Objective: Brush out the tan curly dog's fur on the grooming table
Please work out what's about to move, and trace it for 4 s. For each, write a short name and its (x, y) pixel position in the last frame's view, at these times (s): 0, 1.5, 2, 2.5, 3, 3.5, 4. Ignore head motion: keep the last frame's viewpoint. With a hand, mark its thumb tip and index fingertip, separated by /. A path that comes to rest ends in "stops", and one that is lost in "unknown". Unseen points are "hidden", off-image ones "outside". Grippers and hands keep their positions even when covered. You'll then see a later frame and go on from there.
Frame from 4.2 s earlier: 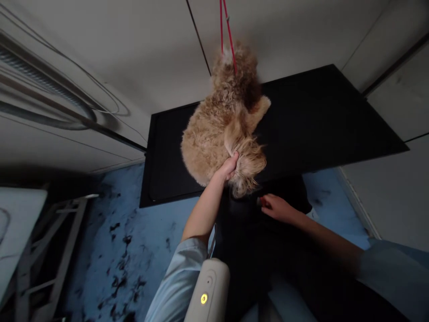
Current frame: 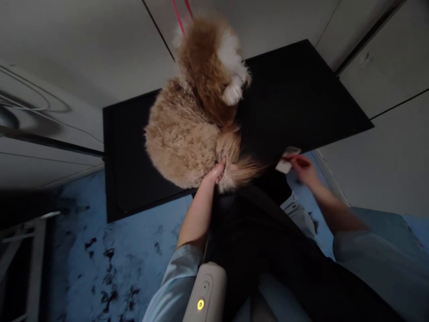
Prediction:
slicker brush with red-brown handle: (288, 160) (248, 170) (251, 160) (255, 148) (261, 149) (245, 167) (246, 165)
right hand: (288, 161)/(286, 162) (258, 165)/(258, 167) (258, 154)/(261, 157) (257, 149)/(260, 152) (255, 149)/(259, 152) (254, 154)/(258, 155) (257, 149)/(262, 151)

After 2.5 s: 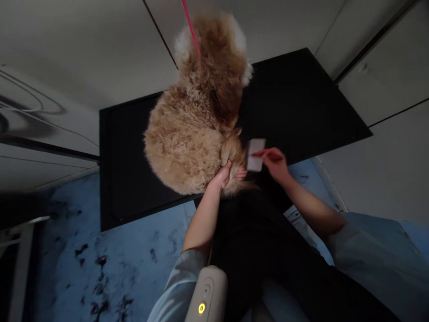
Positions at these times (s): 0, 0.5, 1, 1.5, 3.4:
slicker brush with red-brown handle: (257, 155) (264, 156) (247, 173) (248, 172) (254, 159)
left hand: (230, 162)/(244, 168) (230, 162)/(246, 168) (229, 162)/(244, 166) (229, 162)/(243, 166) (227, 161)/(240, 159)
right hand: (260, 156)/(262, 158) (258, 156)/(262, 158) (257, 160)/(261, 161) (260, 155)/(264, 157) (267, 152)/(274, 151)

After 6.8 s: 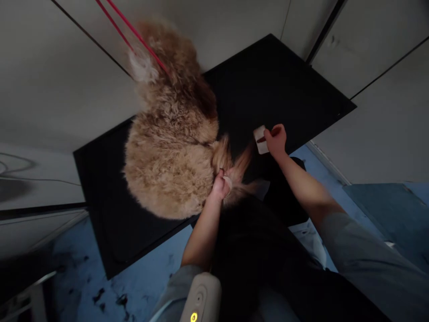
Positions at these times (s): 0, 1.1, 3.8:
slicker brush with red-brown handle: (262, 140) (264, 149) (280, 130)
left hand: (221, 170)/(236, 167) (221, 169)/(236, 168) (241, 178)/(237, 178)
right hand: (259, 136)/(265, 138) (259, 141)/(260, 145) (272, 120)/(274, 125)

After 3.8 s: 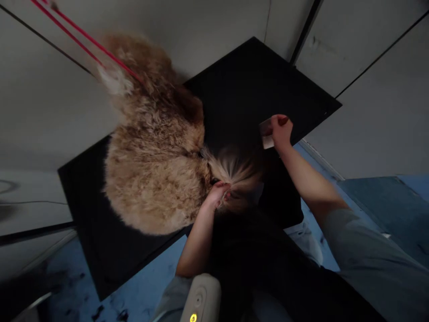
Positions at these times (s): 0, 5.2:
slicker brush with red-brown handle: (268, 133) (248, 201)
right hand: (259, 124)/(261, 128) (248, 210)/(253, 212)

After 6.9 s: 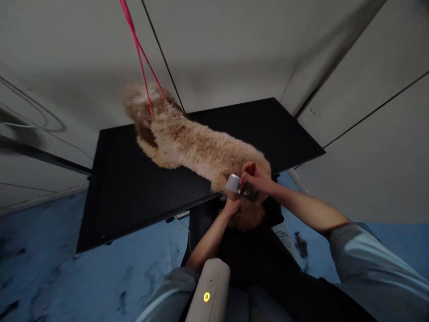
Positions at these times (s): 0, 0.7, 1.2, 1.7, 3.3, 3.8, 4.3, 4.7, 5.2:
slicker brush with red-brown handle: (239, 186) (266, 162) (256, 180) (294, 154) (253, 178) (250, 201) (249, 200) (247, 202) (245, 202)
left hand: (248, 194)/(242, 185) (241, 184)/(237, 178) (242, 181)/(238, 172) (240, 182)/(234, 174) (243, 179)/(234, 169) (241, 182)/(237, 173) (231, 178)/(227, 171) (233, 175)/(233, 179) (233, 179)/(234, 182)
right hand: (248, 158)/(255, 158) (275, 156)/(279, 159) (275, 158)/(278, 162) (295, 152)/(298, 157) (269, 163)/(271, 163) (254, 190)/(252, 188) (241, 178)/(248, 183) (237, 183)/(241, 186) (238, 182)/(242, 185)

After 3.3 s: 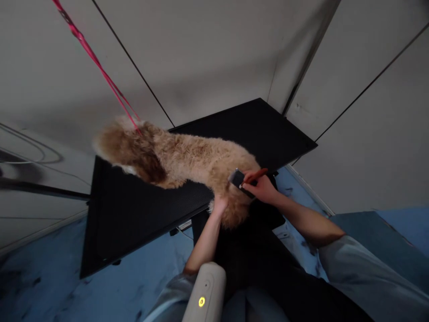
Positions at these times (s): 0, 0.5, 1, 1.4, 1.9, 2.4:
slicker brush with red-brown handle: (243, 182) (245, 206) (243, 205) (241, 208) stops
left hand: (235, 184)/(226, 175) (234, 188)/(229, 179) (222, 186)/(218, 179) (224, 182)/(224, 186) (225, 186)/(226, 188) (227, 187)/(228, 190)
right hand: (256, 166)/(259, 166) (247, 194)/(246, 193) (233, 184)/(240, 188) (229, 190)/(234, 192) stops

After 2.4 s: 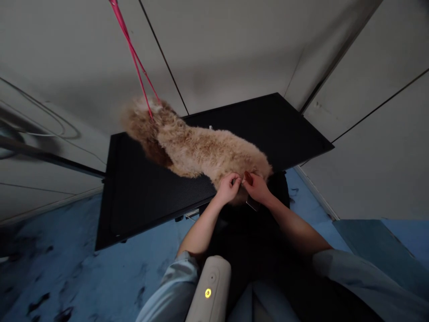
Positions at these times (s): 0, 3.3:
slicker brush with red-brown handle: (252, 201) (268, 166)
tan curly dog: (203, 152) (209, 138)
left hand: (239, 178)/(240, 182) (245, 152)/(242, 154)
right hand: (242, 180)/(245, 183) (274, 166)/(278, 167)

